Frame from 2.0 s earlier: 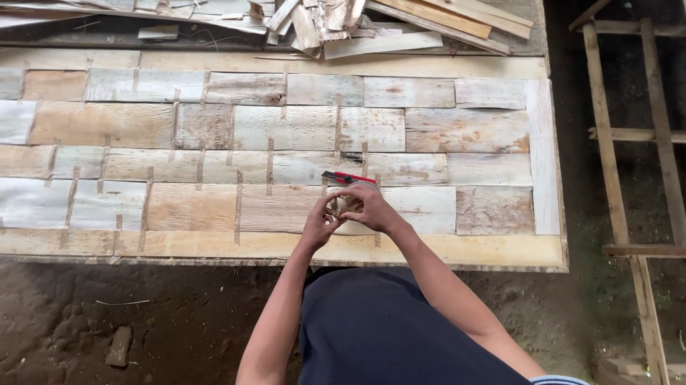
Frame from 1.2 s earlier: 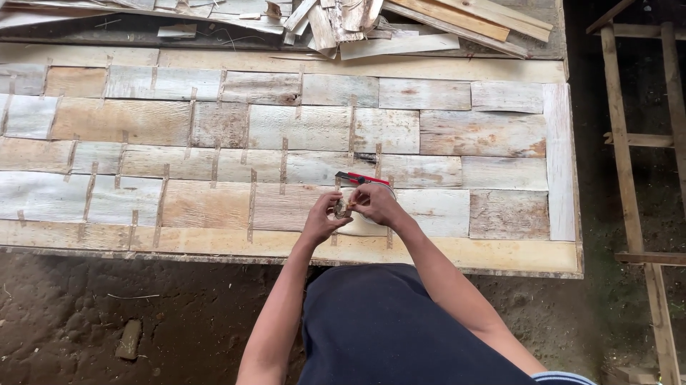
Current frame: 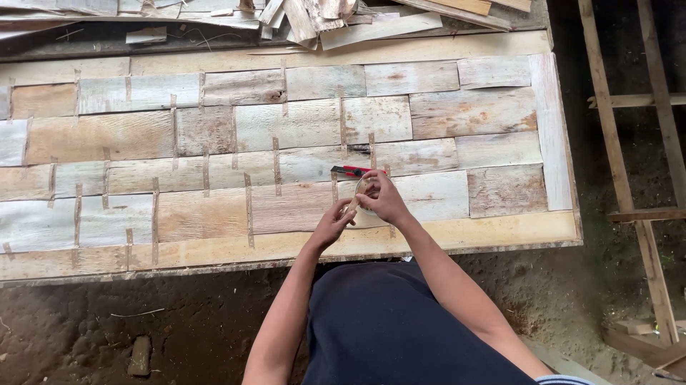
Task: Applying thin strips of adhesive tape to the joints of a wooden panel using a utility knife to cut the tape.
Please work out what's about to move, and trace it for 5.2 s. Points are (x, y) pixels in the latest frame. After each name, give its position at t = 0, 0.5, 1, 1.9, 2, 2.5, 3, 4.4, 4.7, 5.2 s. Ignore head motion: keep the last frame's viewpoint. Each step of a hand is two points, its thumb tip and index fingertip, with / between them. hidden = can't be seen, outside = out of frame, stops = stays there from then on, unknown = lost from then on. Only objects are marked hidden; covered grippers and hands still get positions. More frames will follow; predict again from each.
small roll of brown tape: (346, 212) (346, 217) (347, 219) (360, 222) (361, 224) (361, 224) (359, 222) (357, 219) stops
thin strip of brown tape: (357, 199) (364, 194) (368, 193) (379, 201) (381, 201) (380, 199) (378, 200) (375, 191) stops
left hand: (355, 212)/(358, 198) (355, 213)/(359, 208) (355, 214)/(359, 221) (368, 216)/(370, 221) (368, 218)/(372, 221) (368, 218)/(372, 223) (368, 216)/(368, 218) (362, 214)/(366, 209) (363, 211)/(365, 207) (364, 208)/(367, 207)
right hand: (356, 196)/(363, 177) (369, 184)/(377, 170) (379, 180)/(383, 174) (367, 213)/(368, 208) (370, 211)/(371, 206) (369, 218)/(370, 211) (368, 218)/(368, 211) (369, 209)/(371, 204) stops

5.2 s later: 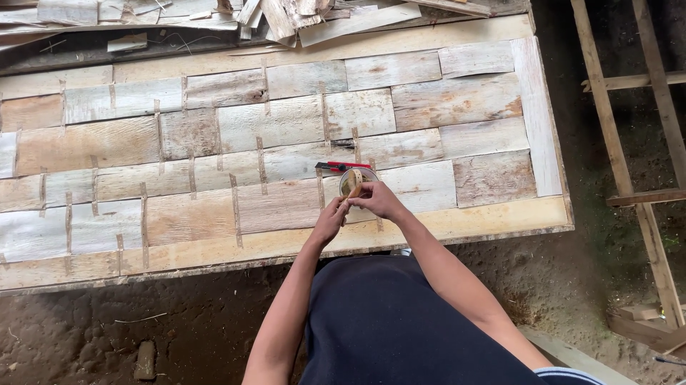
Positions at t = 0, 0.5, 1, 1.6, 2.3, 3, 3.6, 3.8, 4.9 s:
small roll of brown tape: (340, 209) (339, 206) (342, 209) (327, 211) (304, 217) stops
thin strip of brown tape: (355, 180) (349, 179) (349, 178) (364, 190) (407, 175) (390, 159) (349, 189) (349, 191) (347, 198)
left hand: (347, 202)/(351, 200) (344, 199)/(351, 200) (343, 200)/(353, 195) (324, 204)/(335, 200) (345, 203)/(340, 205) (352, 207)/(347, 201) (351, 216)/(351, 214) (350, 212)/(354, 206) (363, 234)/(366, 202)
right hand: (348, 203)/(349, 198) (343, 201)/(344, 196) (340, 200)/(341, 194) (361, 187)/(363, 183) (398, 182)/(399, 181) (387, 171)/(391, 170) (374, 208)/(371, 207) (373, 209)/(370, 210) (371, 209)/(368, 213)

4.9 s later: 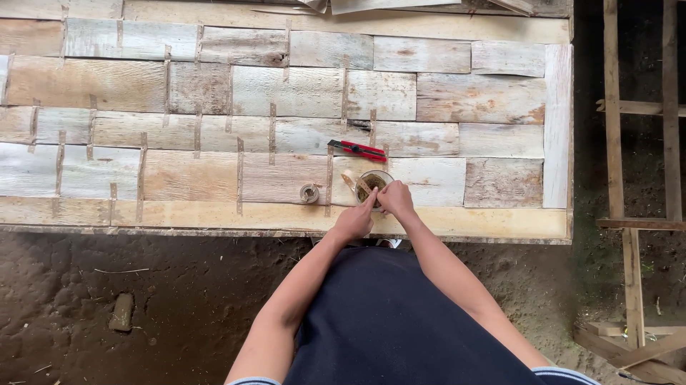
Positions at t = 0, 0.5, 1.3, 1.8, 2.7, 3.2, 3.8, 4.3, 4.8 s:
thin strip of brown tape: (357, 183) (353, 185) (357, 185) (377, 195) (395, 197) (411, 194) (467, 190) (456, 195) (446, 204)
clear round tub with a sponge: (374, 189) (374, 189) (374, 189) (374, 189) (374, 189) (391, 194) (371, 186) (361, 184) (361, 184)
left hand: (367, 221)/(375, 190) (373, 217)/(380, 188) (366, 219)/(376, 192) (367, 217)/(374, 192) (370, 215)/(375, 193) (381, 212)/(375, 192) (377, 199)/(380, 179) (451, 197)/(459, 186) (437, 206)/(449, 189)
right hand: (379, 198)/(375, 201) (379, 197)/(377, 199) (382, 196)/(379, 200) (395, 200)/(395, 201) (420, 203)/(420, 204) (453, 196)/(451, 197) (487, 182)/(478, 192) (467, 189)/(462, 203) (455, 200)/(451, 214)

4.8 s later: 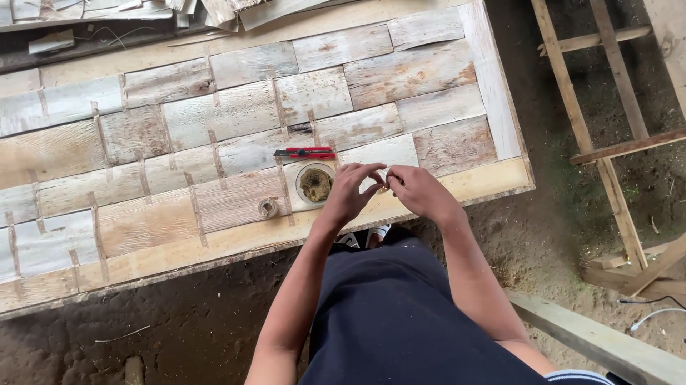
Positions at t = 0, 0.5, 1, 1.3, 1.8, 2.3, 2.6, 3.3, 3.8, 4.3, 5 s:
thin strip of brown tape: (385, 183) (387, 185) (398, 175) (420, 168) (449, 158) (451, 154) (445, 151) (423, 160) stops
left hand: (380, 187)/(385, 167) (379, 190)/(382, 163) (392, 178)/(392, 154) (395, 183)/(398, 153) (414, 182)/(419, 157) (430, 174)/(438, 152) (429, 180)/(431, 152) (429, 198)/(419, 187) stops
right hand: (388, 176)/(391, 191) (396, 178)/(397, 180) (405, 178)/(403, 174) (428, 166)/(425, 163) (457, 157)/(454, 153) (477, 147)/(475, 144) (469, 131)/(466, 127) (418, 126)/(416, 126) (408, 127)/(408, 125) stops

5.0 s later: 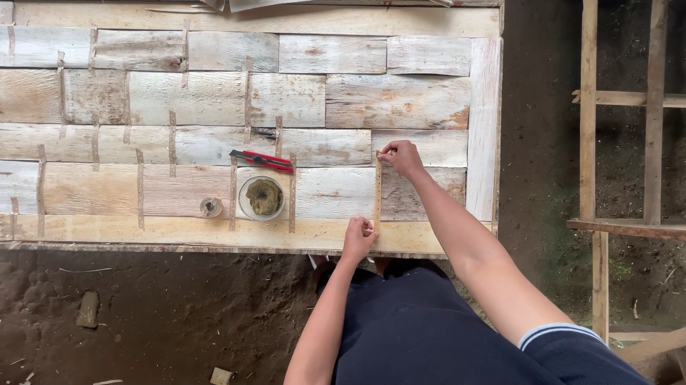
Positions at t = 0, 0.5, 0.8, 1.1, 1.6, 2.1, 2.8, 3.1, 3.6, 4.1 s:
left hand: (377, 234)/(370, 228) (377, 232)/(371, 227) (378, 231)/(371, 227) (378, 231)/(371, 227) (380, 231)/(372, 226) (378, 234)/(372, 224) (373, 237)/(371, 225) (372, 238)/(370, 227) (353, 221)/(360, 218) (357, 194)/(368, 185)
right hand: (381, 160)/(380, 155) (380, 158)/(381, 154) (379, 158)/(381, 154) (377, 155)/(388, 146) (382, 152)/(385, 152) (385, 228)/(384, 227) (381, 233)/(379, 234) (378, 234)/(377, 237) stops

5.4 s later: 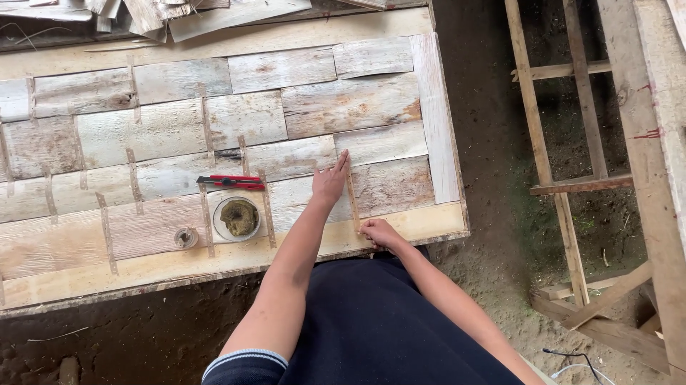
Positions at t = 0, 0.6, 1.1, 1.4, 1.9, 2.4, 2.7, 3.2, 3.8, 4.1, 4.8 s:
left hand: (334, 181)/(348, 158) (336, 182)/(348, 166) (335, 185)/(347, 171) (336, 189)/(349, 177) (340, 193)/(350, 185) (339, 199)/(351, 187) (339, 205)/(353, 194) (340, 217)/(355, 206) (341, 230)/(358, 218) (344, 238)/(358, 226) (347, 242)/(360, 232)

